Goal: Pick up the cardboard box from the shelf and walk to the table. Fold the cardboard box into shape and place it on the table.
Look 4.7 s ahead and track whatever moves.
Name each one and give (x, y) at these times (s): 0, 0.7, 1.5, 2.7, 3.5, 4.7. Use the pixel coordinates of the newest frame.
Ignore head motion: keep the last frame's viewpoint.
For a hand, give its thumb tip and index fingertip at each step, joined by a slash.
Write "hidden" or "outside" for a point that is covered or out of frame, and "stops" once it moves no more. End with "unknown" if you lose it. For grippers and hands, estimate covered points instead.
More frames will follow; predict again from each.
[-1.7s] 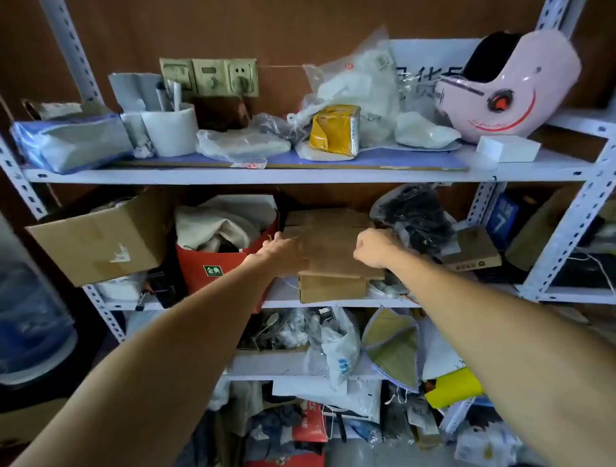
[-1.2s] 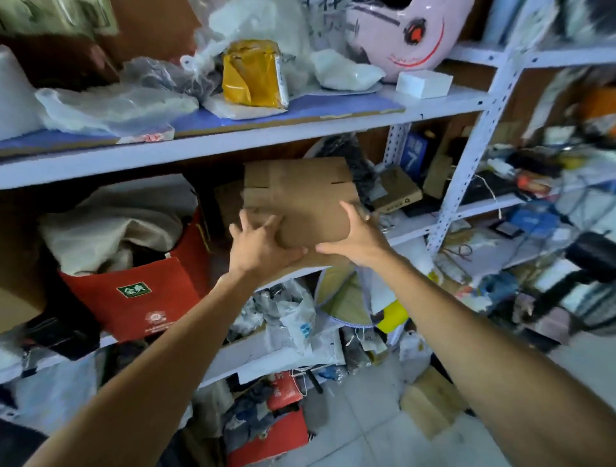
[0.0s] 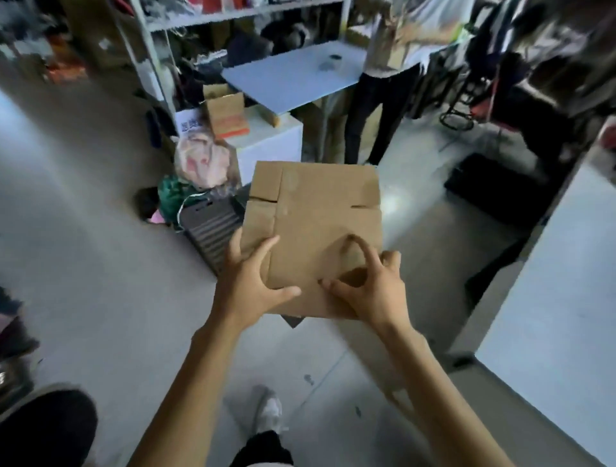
small brown cardboard box: (313, 236) (506, 162) (580, 118) outside outside outside
left hand: (299, 289)/(279, 235) (471, 182)/(482, 153) (545, 125)/(565, 111) outside outside outside
right hand: (324, 279)/(351, 234) (489, 186)/(537, 178) (557, 130)/(601, 135) outside outside outside

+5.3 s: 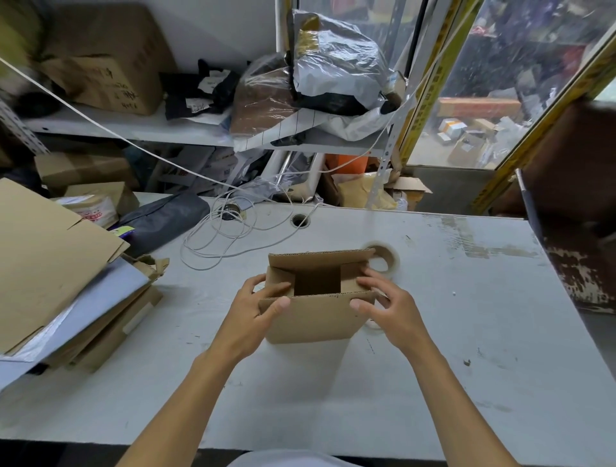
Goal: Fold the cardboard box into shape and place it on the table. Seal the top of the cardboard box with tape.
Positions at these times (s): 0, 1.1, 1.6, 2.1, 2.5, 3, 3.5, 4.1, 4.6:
small brown cardboard box: (318, 297) (318, 296) (320, 294) (318, 296) (304, 305) (305, 310) (305, 310) (298, 309) (293, 309)
roll of clear packing tape: (381, 260) (381, 260) (375, 257) (370, 221) (323, 248) (319, 250) (313, 255) (307, 256) (301, 262)
left hand: (289, 296)/(290, 282) (317, 310)/(310, 277) (317, 309)/(310, 274) (317, 310)/(307, 276) (306, 289)/(282, 242) (285, 267)/(289, 269) (285, 267)/(284, 274) (271, 262)/(273, 269) (264, 264)/(264, 281)
right hand: (349, 303)/(354, 278) (379, 279)/(373, 259) (367, 278)/(368, 267) (366, 246)/(365, 238) (321, 279)/(319, 269) (320, 280)/(317, 268) (313, 279)/(322, 245) (308, 266)/(327, 222) (296, 275)/(321, 231)

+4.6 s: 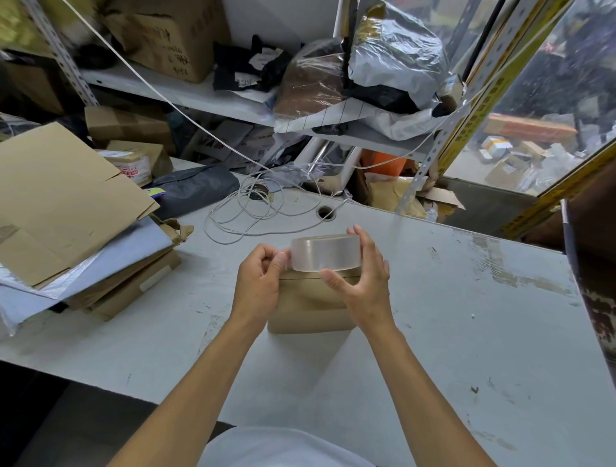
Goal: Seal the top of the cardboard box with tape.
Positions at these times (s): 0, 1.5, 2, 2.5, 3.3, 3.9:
roll of clear packing tape: (325, 253) (336, 264) (326, 257) (325, 258) (321, 262) (319, 264)
left hand: (289, 248)/(286, 265) (284, 267)/(277, 281) (276, 270)/(269, 281) (272, 274)/(270, 282) (272, 280)/(279, 283) (271, 279)/(277, 271)
right hand: (321, 265)/(352, 225) (306, 277)/(361, 244) (308, 273)/(353, 241) (340, 257)/(350, 242) (329, 265)/(344, 245) (327, 264)/(342, 243)

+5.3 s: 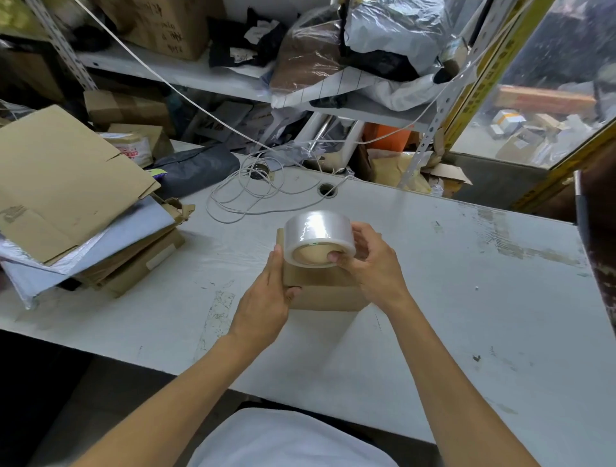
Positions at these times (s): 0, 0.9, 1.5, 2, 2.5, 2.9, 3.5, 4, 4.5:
small brown cardboard box: (322, 279) (331, 270) (327, 270) (329, 272) (329, 271) (327, 268) (308, 268) stops
roll of clear packing tape: (319, 239) (393, 228) (400, 231) (408, 240) (418, 243) (430, 244) (412, 239) (431, 245) (446, 255)
left hand: (297, 283)/(280, 239) (311, 285)/(286, 237) (305, 297)/(287, 241) (329, 300)/(313, 235) (335, 302)/(326, 237) (338, 306)/(320, 241) (345, 307)/(327, 242) (355, 302)/(335, 235) (364, 310)/(358, 243)
right hand: (325, 254)/(338, 225) (374, 245)/(384, 217) (379, 248)/(388, 218) (365, 246)/(384, 228) (381, 243)/(393, 227) (385, 238)/(398, 234) (361, 244)/(377, 247) (386, 256)/(396, 234) (399, 261)/(402, 247)

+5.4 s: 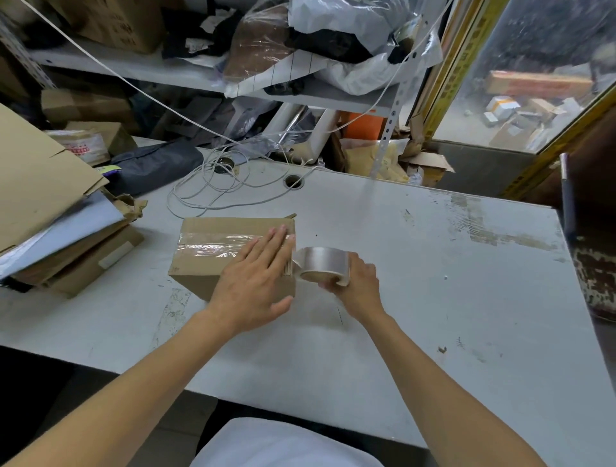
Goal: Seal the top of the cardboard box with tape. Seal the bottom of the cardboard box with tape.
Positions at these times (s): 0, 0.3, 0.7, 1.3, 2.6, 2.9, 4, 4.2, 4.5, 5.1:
small brown cardboard box: (234, 258) (212, 252) (209, 252) (210, 253) (211, 252) (211, 252) (210, 251) (210, 251) (207, 253) (238, 303)
roll of clear packing tape: (321, 265) (295, 269) (295, 269) (295, 269) (295, 269) (295, 269) (324, 272) (322, 272) (313, 271) (313, 271)
small round white cutter: (349, 293) (350, 293) (354, 278) (308, 266) (282, 277) (339, 251) (351, 250) stops
left hand: (292, 296)/(287, 234) (264, 288)/(261, 233) (262, 285)/(259, 230) (262, 287)/(258, 230) (259, 287)/(259, 230) (258, 286)/(259, 230) (253, 289)/(254, 231) (252, 289)/(254, 231) (253, 277)/(266, 229) (226, 272)/(241, 237)
right hand: (323, 282)/(341, 258) (344, 300)/(354, 279) (348, 281)/(349, 278) (310, 256)/(300, 268) (280, 274)/(276, 273) (336, 250)/(338, 251) (319, 298)/(325, 290) (321, 299)/(322, 291) (252, 268)/(270, 261) (255, 248)/(252, 240)

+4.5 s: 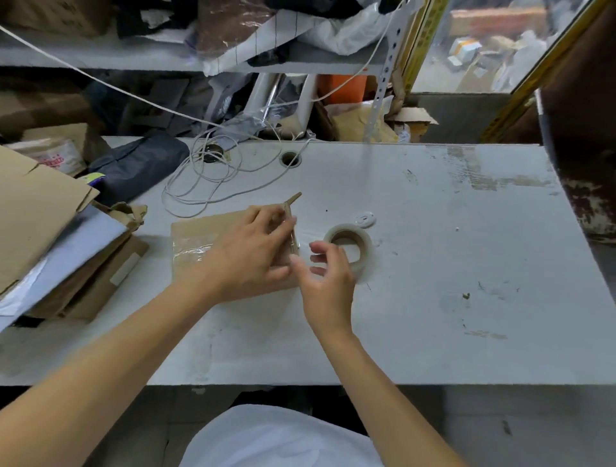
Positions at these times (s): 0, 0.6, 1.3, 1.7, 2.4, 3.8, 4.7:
small brown cardboard box: (234, 250) (278, 293) (294, 278) (287, 277) (288, 284) stops
roll of clear packing tape: (347, 247) (347, 247) (347, 247) (346, 242) (333, 214) (327, 215) (324, 222)
left hand: (296, 265)/(293, 214) (268, 266)/(272, 227) (281, 242)/(278, 225) (288, 244)/(266, 206) (303, 199)/(305, 200) (236, 220)/(235, 212) (243, 230)/(242, 228)
right hand: (292, 256)/(307, 246) (288, 235)/(283, 229) (318, 208)/(307, 212) (348, 261)/(344, 257) (345, 234)/(335, 221) (302, 202)/(332, 208) (302, 210)/(329, 217)

